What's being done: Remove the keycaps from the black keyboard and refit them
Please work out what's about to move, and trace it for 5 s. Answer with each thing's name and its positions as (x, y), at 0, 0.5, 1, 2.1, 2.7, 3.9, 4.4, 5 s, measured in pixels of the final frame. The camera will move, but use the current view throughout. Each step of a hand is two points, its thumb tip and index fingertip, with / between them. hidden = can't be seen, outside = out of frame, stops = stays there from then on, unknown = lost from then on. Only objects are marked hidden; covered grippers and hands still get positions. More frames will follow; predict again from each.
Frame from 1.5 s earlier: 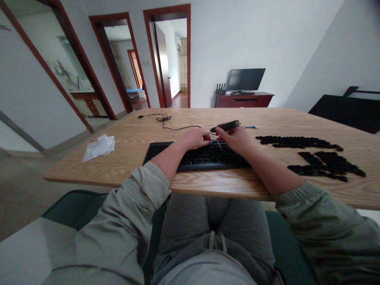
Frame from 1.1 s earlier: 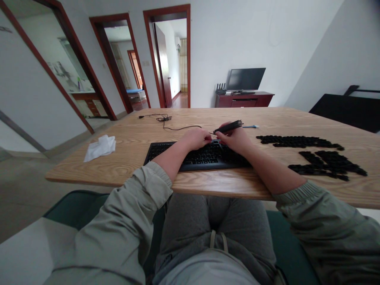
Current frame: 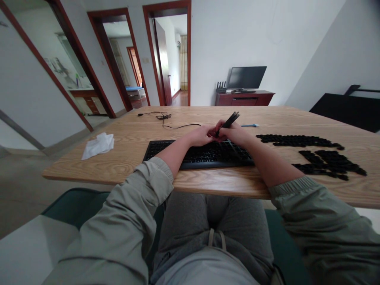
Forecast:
black keycap puller tool: (229, 123) (221, 119) (217, 118) (207, 115) (187, 104) (187, 103) (188, 103) (194, 102)
small black keycap: hidden hidden hidden (210, 138) (213, 142) (332, 145) hidden hidden
left hand: (213, 140)/(221, 138) (213, 139)/(219, 134) (217, 138)/(217, 132) (212, 127)/(211, 127) (199, 111)/(197, 113) (199, 111)/(197, 114) (200, 112)/(197, 115) (203, 114)/(202, 115)
right hand: (219, 135)/(216, 131) (220, 132)/(216, 126) (219, 142)/(212, 143) (213, 140)/(206, 137) (213, 142)/(208, 138) (320, 144)/(334, 148) unknown

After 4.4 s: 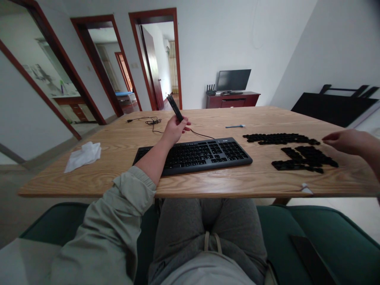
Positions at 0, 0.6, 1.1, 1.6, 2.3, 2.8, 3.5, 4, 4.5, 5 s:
black keycap puller tool: (175, 108) (181, 108) (196, 127) (203, 128) (209, 126) (210, 127) (211, 133) (209, 129) (204, 125) (203, 124)
left hand: (188, 117)/(185, 120) (190, 119)/(190, 120) (192, 138)/(197, 130) (195, 141)/(198, 138) (192, 143)/(195, 141) (191, 144)/(196, 144) (196, 145)/(196, 139) (205, 143)/(205, 139) (203, 139)/(202, 138) (204, 139)/(201, 138)

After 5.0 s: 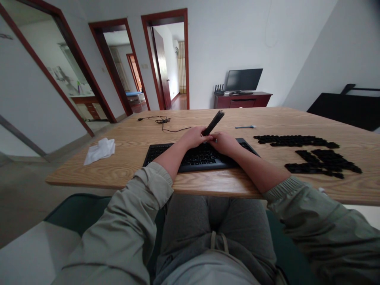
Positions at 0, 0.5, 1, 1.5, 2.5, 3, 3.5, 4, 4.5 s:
black keycap puller tool: (213, 123) (209, 123) (205, 118) (185, 107) (188, 108) (189, 109) (189, 109) (190, 109) (203, 115)
small black keycap: hidden hidden (205, 142) (205, 144) (318, 137) (315, 145) (322, 144) (324, 144) hidden
left hand: (213, 138)/(210, 137) (209, 133)/(207, 135) (207, 127)/(205, 131) (191, 112)/(192, 119) (195, 114)/(193, 123) (195, 114)/(194, 123) (195, 114)/(194, 122) (196, 114)/(194, 124) (211, 128)/(204, 134)
right hand: (208, 141)/(207, 142) (209, 144)/(201, 142) (206, 144)/(201, 142) (208, 145)/(200, 141) (312, 136)/(319, 138) (312, 143)/(318, 145) (312, 137)/(326, 142) (316, 137)/(328, 145) (241, 120)/(240, 122)

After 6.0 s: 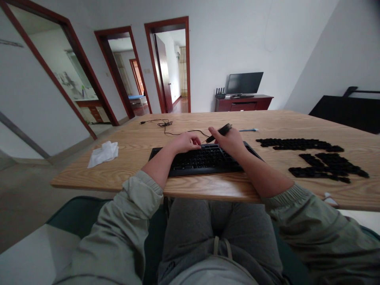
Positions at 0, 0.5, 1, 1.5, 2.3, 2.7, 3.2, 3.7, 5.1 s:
black keycap puller tool: (219, 133) (221, 132) (219, 136) (223, 137) (223, 132) (218, 129) (215, 127) (214, 130) (207, 130)
left hand: (201, 148)/(200, 146) (201, 148)/(202, 148) (200, 148)/(201, 148) (202, 149)/(203, 144) (210, 146)/(212, 141) (208, 140)/(209, 137) (206, 140)/(208, 137) (208, 140)/(206, 137) (202, 139)/(202, 138)
right hand: (209, 128)/(216, 143) (214, 124)/(218, 142) (211, 133)/(216, 144) (214, 137)/(216, 142) (212, 136)/(214, 135) (210, 132)/(211, 135) (206, 147)/(205, 147) (207, 146)/(204, 147) (209, 147)/(204, 147)

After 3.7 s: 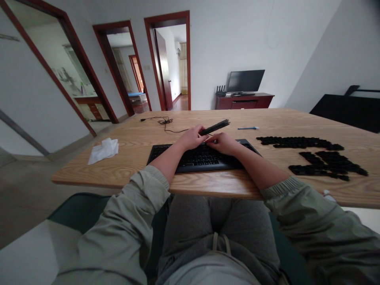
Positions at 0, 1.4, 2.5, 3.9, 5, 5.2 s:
black keycap puller tool: (214, 127) (208, 127) (193, 114) (182, 109) stops
small black keycap: hidden (208, 143) (208, 144) (335, 140) (323, 147) (324, 148)
left hand: (208, 137)/(207, 134) (203, 136)/(202, 135) (199, 119)/(195, 127) (189, 114)/(186, 123) stops
right hand: (207, 144)/(204, 144) (210, 145)/(205, 144) (208, 144)/(202, 130) (332, 139)/(338, 141) (313, 138)/(328, 141) (320, 145)/(327, 145)

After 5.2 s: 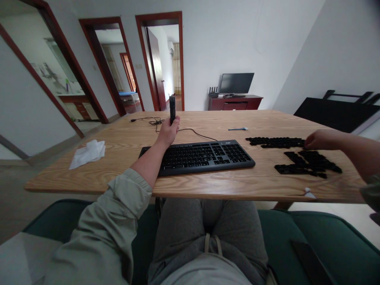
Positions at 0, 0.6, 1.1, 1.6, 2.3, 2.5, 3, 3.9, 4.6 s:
black keycap puller tool: (172, 110) (186, 118) (206, 124) (207, 127) (205, 133) (206, 133) (205, 131) (205, 132) (206, 135)
left hand: (178, 116)/(177, 124) (186, 129)/(187, 134) (193, 140)/(196, 137) (194, 145)/(195, 138) (191, 141)/(192, 140) (189, 143)/(190, 143) (186, 146)/(191, 145) (188, 146)/(192, 148) (191, 148)/(197, 140)
right hand: (302, 145)/(308, 145) (199, 120)/(199, 123) (198, 122)/(204, 132) (197, 123)/(201, 132) (194, 134)/(199, 141) (195, 135)/(199, 140) (195, 133)/(199, 140) (194, 138)/(198, 137) (199, 144)/(198, 140)

